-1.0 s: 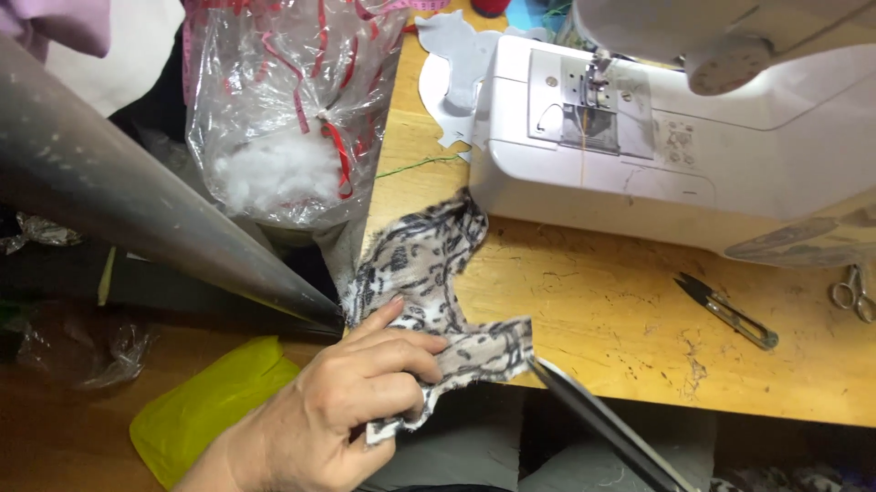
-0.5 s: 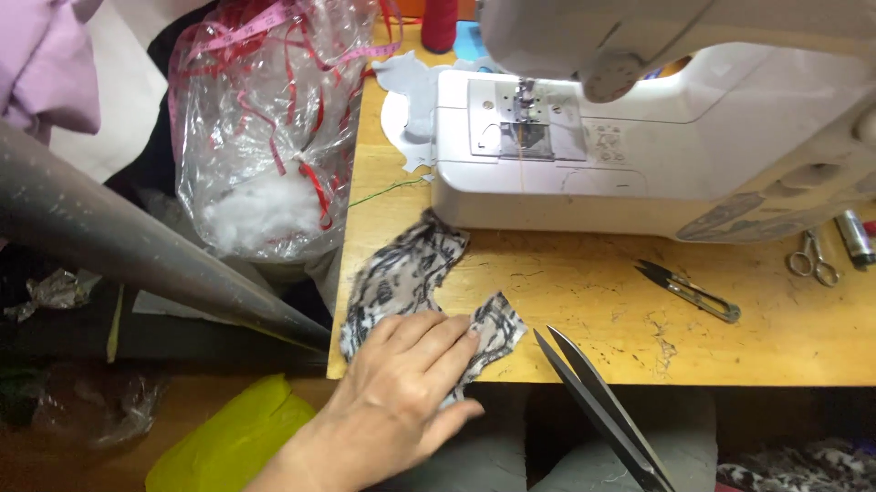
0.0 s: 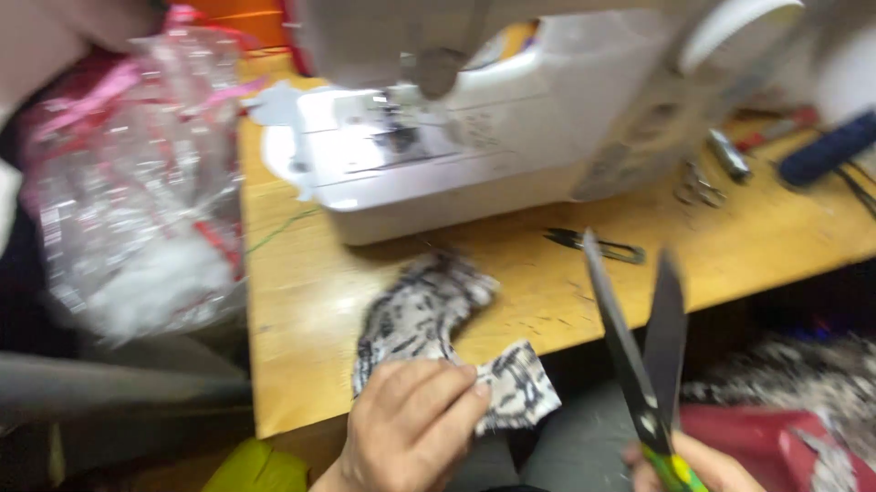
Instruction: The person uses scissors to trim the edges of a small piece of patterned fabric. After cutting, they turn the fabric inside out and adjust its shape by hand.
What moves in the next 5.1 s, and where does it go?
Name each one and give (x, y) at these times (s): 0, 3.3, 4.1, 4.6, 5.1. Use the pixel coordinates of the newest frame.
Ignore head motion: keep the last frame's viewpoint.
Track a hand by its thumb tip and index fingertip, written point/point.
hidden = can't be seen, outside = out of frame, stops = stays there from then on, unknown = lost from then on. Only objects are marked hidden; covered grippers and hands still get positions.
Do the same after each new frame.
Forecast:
small leopard-print fabric piece: (438, 348) (814, 451) outside outside outside
large scissors with green and yellow handles: (646, 403) outside outside outside outside
left hand: (480, 410)/(483, 391) (824, 385)/(803, 388) outside outside outside
right hand: (645, 477)/(623, 451) outside unknown

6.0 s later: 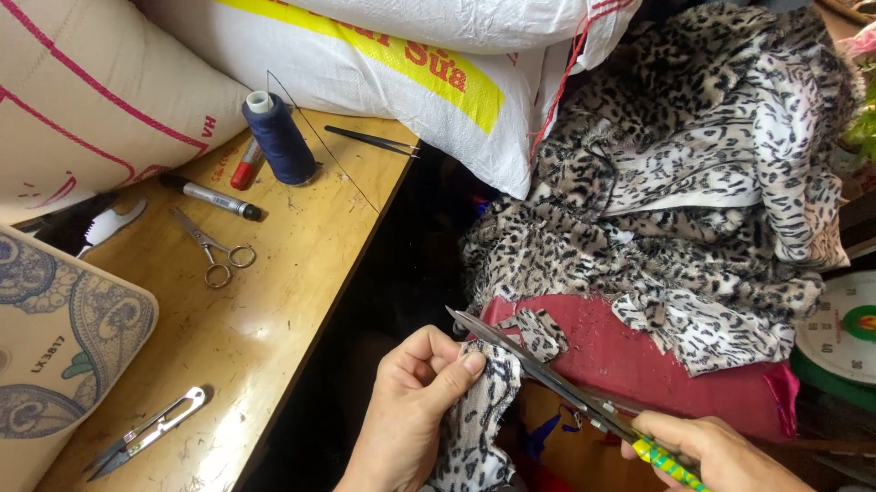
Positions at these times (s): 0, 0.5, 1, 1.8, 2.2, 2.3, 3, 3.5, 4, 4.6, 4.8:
small leopard-print fabric piece: (476, 421) (476, 424) (541, 389) (536, 410) (534, 423) (530, 421) (503, 384) (500, 401) (498, 402) (490, 400) (488, 398)
large scissors with green and yellow handles: (589, 406) (589, 409) (608, 299) (633, 285) (645, 269) (651, 267) (616, 404) (609, 410) stops
left hand: (483, 355)/(461, 371) (477, 353)/(458, 367) (564, 473)/(538, 468) (499, 370)/(494, 385) (530, 386)/(544, 372) (521, 380)/(539, 369) (492, 348)/(508, 353) (495, 361)/(511, 355) (495, 361)/(506, 358) (483, 343)/(513, 354) (483, 342)/(514, 353)
right hand: outside/(613, 436) (632, 460)/(614, 449) (567, 387)/(568, 342) (572, 381)/(576, 352) (577, 358)/(581, 331) (589, 357)/(589, 331) outside/(640, 454) outside/(628, 450) outside/(623, 449) (652, 479)/(648, 473) (654, 490)/(647, 471)

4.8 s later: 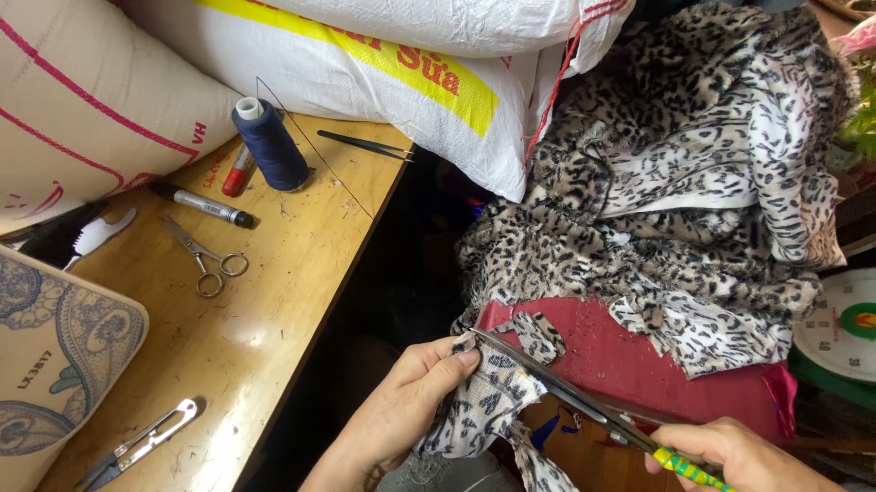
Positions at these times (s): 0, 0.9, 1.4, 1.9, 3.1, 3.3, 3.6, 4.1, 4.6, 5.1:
small leopard-print fabric piece: (486, 407) (586, 431) (619, 460) (631, 480) (600, 481) (600, 480) (592, 479) (533, 418) (522, 403) (524, 395)
large scissors with green and yellow handles: (606, 417) (688, 368) (742, 342) (752, 346) (716, 307) (721, 308) (715, 310) (648, 406) (618, 417) (611, 413)
left hand: (481, 351)/(512, 362) (570, 376)/(590, 384) (607, 400)/(618, 415) (623, 433)/(600, 453) (600, 443)/(596, 445) (598, 449)/(603, 445) (591, 449)/(594, 442) (539, 384)/(531, 394) (527, 364)/(526, 372) (522, 356)/(523, 357)
right hand: outside/(647, 476) (716, 460)/(670, 403) (692, 444)/(672, 397) (736, 462)/(672, 391) (650, 400)/(639, 359) (653, 405)/(641, 365) (666, 399)/(641, 365) (656, 433)/(631, 444) (644, 460)/(618, 463) (644, 461)/(622, 467)

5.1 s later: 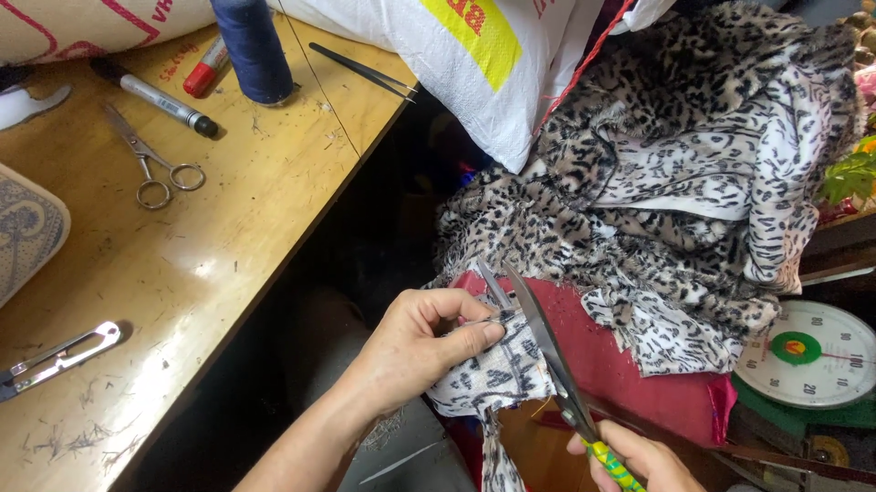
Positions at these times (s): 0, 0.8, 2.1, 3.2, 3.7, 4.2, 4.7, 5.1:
small leopard-print fabric piece: (495, 372) (496, 374) (486, 351) (405, 389) (254, 480) outside outside outside
large scissors with green and yellow handles: (569, 400) (573, 406) (598, 349) (593, 359) stops
left hand: (501, 331)/(501, 332) (502, 329)/(501, 337) (469, 330)/(466, 337) (271, 325)/(287, 316) outside outside outside outside
right hand: (591, 449)/(567, 452) (587, 461)/(570, 463) (595, 396)/(619, 361) (501, 415)/(462, 357) (405, 378)/(403, 349) (136, 487)/(88, 442) outside outside

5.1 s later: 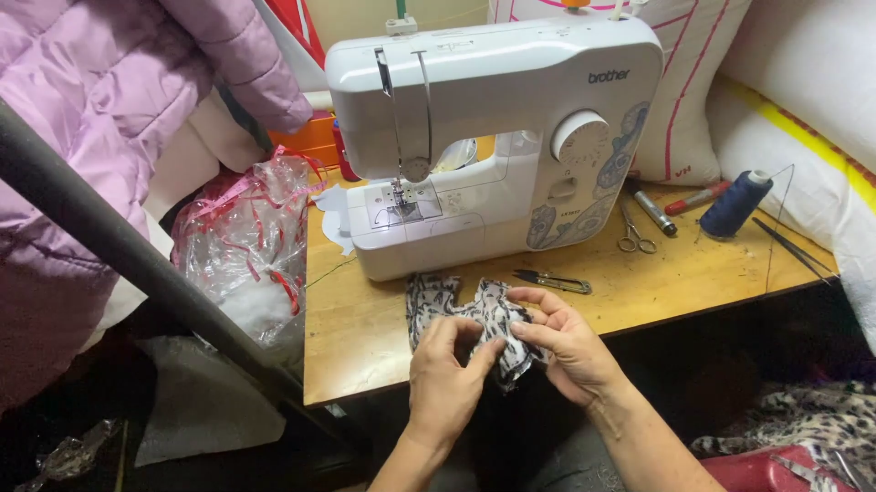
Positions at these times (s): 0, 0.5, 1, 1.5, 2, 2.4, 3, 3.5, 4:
small leopard-print fabric piece: (476, 323) (475, 311) (480, 307) (479, 301) (487, 288) (494, 282) (505, 279) (530, 271) (532, 279)
left hand: (496, 338)/(478, 333) (491, 332)/(478, 335) (481, 313)/(466, 321) (478, 310)/(463, 309) (489, 326)/(481, 298) (502, 325)/(507, 318) (500, 303)/(487, 305) (515, 315)/(508, 300) (510, 307)/(512, 299)
right hand: (517, 322)/(509, 296) (489, 341)/(475, 321) (492, 322)/(481, 312) (497, 310)/(505, 306) (498, 313)/(505, 300) (495, 326)/(501, 299) (497, 305)/(498, 271) (517, 302)/(529, 275) (532, 271)/(526, 284)

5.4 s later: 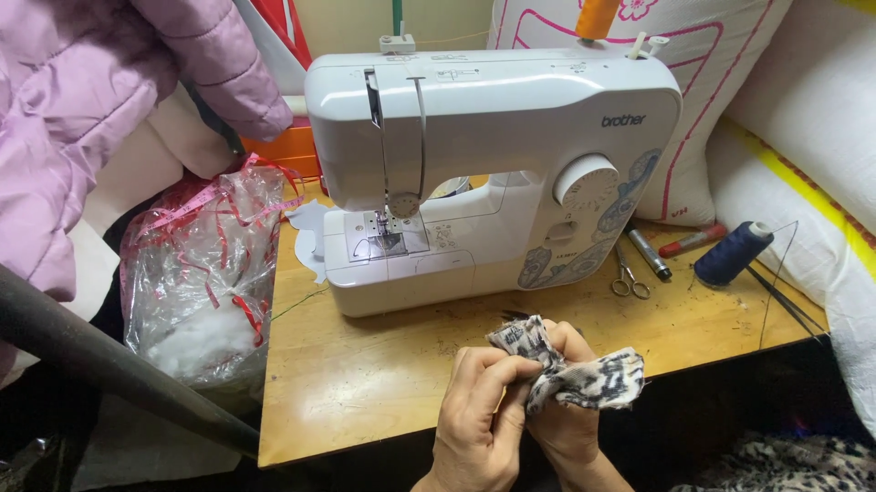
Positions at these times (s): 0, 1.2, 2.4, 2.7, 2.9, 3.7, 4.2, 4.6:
small leopard-print fabric piece: (561, 369) (540, 346) (540, 371) (532, 376) (531, 373) (494, 327) (489, 348) (503, 355)
left hand: (525, 384)/(535, 365) (509, 348)/(488, 314) (497, 347)/(499, 345) (490, 353)/(488, 362) (488, 353)/(485, 365) (459, 339)/(441, 359) (447, 339)/(432, 354) (476, 373)/(452, 379)
right hand: (548, 352)/(542, 371) (523, 319)/(524, 332) (509, 343)/(522, 359) (487, 356)/(499, 355) (484, 358)/(495, 355) (455, 373)/(459, 341) (491, 372)/(498, 367) (479, 369)/(484, 361)

